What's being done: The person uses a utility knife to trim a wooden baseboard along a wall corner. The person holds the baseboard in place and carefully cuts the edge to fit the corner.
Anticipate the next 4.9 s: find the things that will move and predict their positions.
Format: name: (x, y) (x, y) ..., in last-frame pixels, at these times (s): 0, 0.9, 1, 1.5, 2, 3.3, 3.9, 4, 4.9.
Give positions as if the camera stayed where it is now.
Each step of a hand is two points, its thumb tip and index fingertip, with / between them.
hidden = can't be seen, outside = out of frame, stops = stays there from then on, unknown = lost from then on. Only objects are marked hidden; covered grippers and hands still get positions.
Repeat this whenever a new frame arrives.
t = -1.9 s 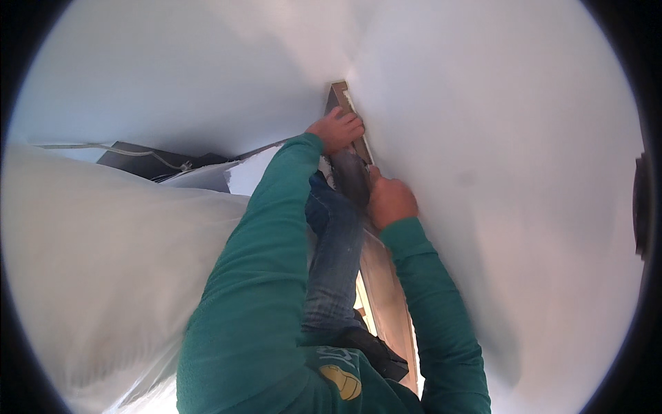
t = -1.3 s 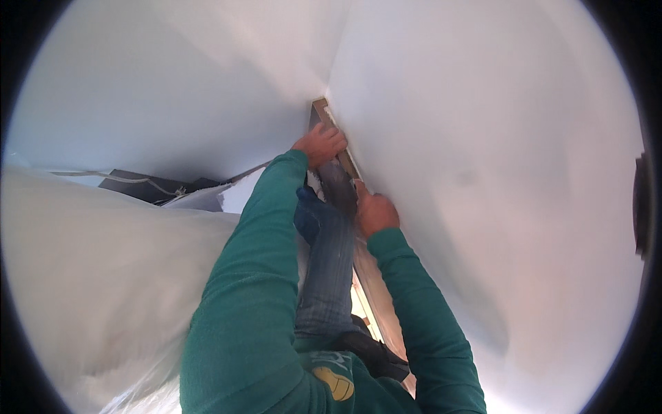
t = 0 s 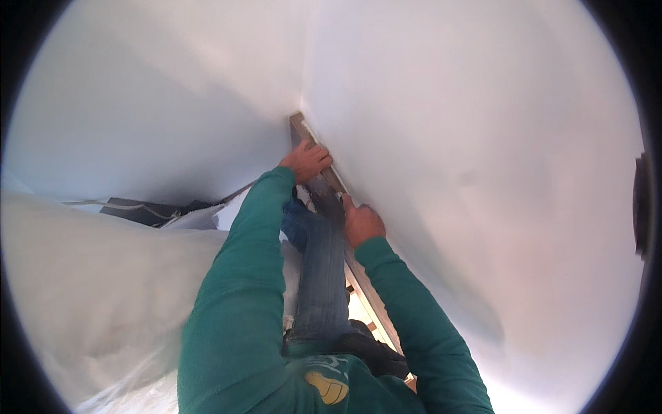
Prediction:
black-handled utility knife: (341, 196) (346, 205) (347, 205) (346, 204) (345, 207) (349, 212) (355, 215) (355, 216) (359, 221)
left hand: (317, 172)/(325, 161) (319, 175)/(331, 168) (320, 175)/(331, 167) (322, 184)/(332, 168) (319, 179)/(331, 166) (323, 183)/(332, 167) (329, 188)/(338, 179) (329, 188)/(338, 180) (334, 198)/(343, 186)
right hand: (351, 215)/(350, 197) (357, 227)/(356, 206) (356, 226)/(355, 206) (356, 221)/(357, 206) (355, 227)/(356, 208) (359, 232)/(360, 214) (365, 234)/(363, 216) (366, 239)/(363, 219) (369, 237)/(368, 224)

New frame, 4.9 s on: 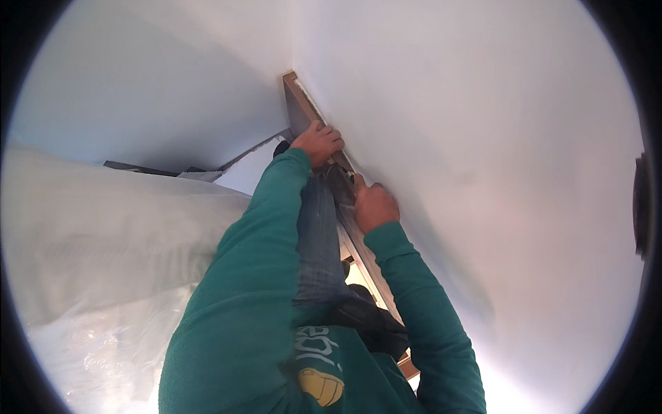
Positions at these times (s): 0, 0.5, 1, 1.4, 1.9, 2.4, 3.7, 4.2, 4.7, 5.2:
black-handled utility knife: (353, 177) (354, 183) (354, 181) (355, 185) (355, 180) (355, 189) stops
left hand: (328, 158)/(338, 145) (325, 150)/(338, 143) (329, 155)/(339, 150) (327, 153)/(338, 144) (331, 154)/(340, 148) (329, 154)/(340, 147) (334, 155)/(342, 147) (335, 164)/(342, 158) (336, 162)/(345, 156) (338, 167)/(346, 162)
right hand: (362, 194)/(362, 180) (364, 205)/(364, 185) (365, 198)/(366, 184) (367, 206)/(366, 187) (363, 197)/(364, 184) (366, 209)/(365, 191) (362, 208)/(364, 187) (369, 208)/(369, 189) stops

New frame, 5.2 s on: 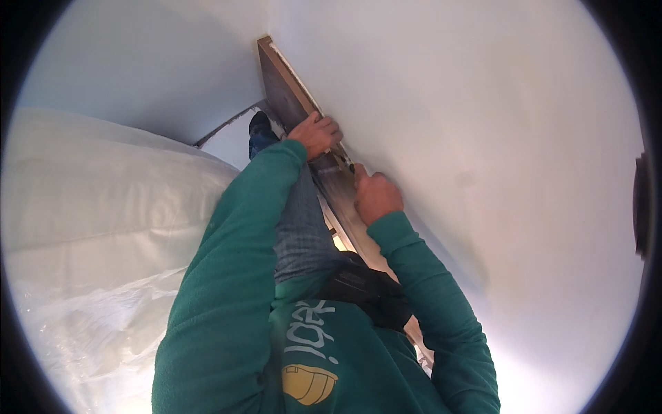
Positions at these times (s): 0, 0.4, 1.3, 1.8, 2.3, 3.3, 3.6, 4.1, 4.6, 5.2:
black-handled utility knife: (352, 168) (351, 173) (354, 173) (353, 174) (354, 171) (356, 172) (355, 174) (353, 177) (385, 219) (461, 267)
left hand: (327, 141)/(335, 136) (325, 140)/(335, 134) (327, 146)/(338, 135) (327, 145)/(339, 135) (328, 149)/(339, 141) (327, 148)/(339, 140) (328, 146)/(337, 141) (325, 146)/(337, 139) (311, 127)/(296, 116) (342, 151)/(315, 139)
right hand: (364, 186)/(363, 170) (362, 202)/(359, 171) (366, 196)/(363, 172) (363, 195)/(360, 173) (364, 193)/(363, 174) (364, 192)/(364, 173) (364, 194)/(363, 174) (361, 195)/(360, 174) (395, 239)/(397, 216) (461, 299)/(472, 271)

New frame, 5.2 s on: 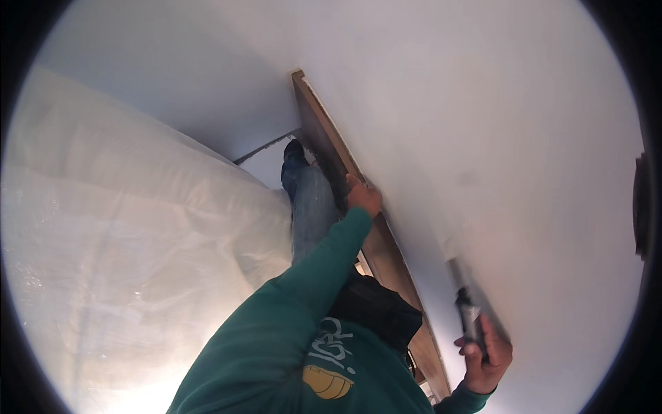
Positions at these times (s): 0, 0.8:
black-handled utility knife: (469, 314) (447, 326)
left hand: (370, 188)/(344, 175) (328, 126)/(306, 114)
right hand: (463, 345)/(479, 318) (455, 356)/(462, 329)

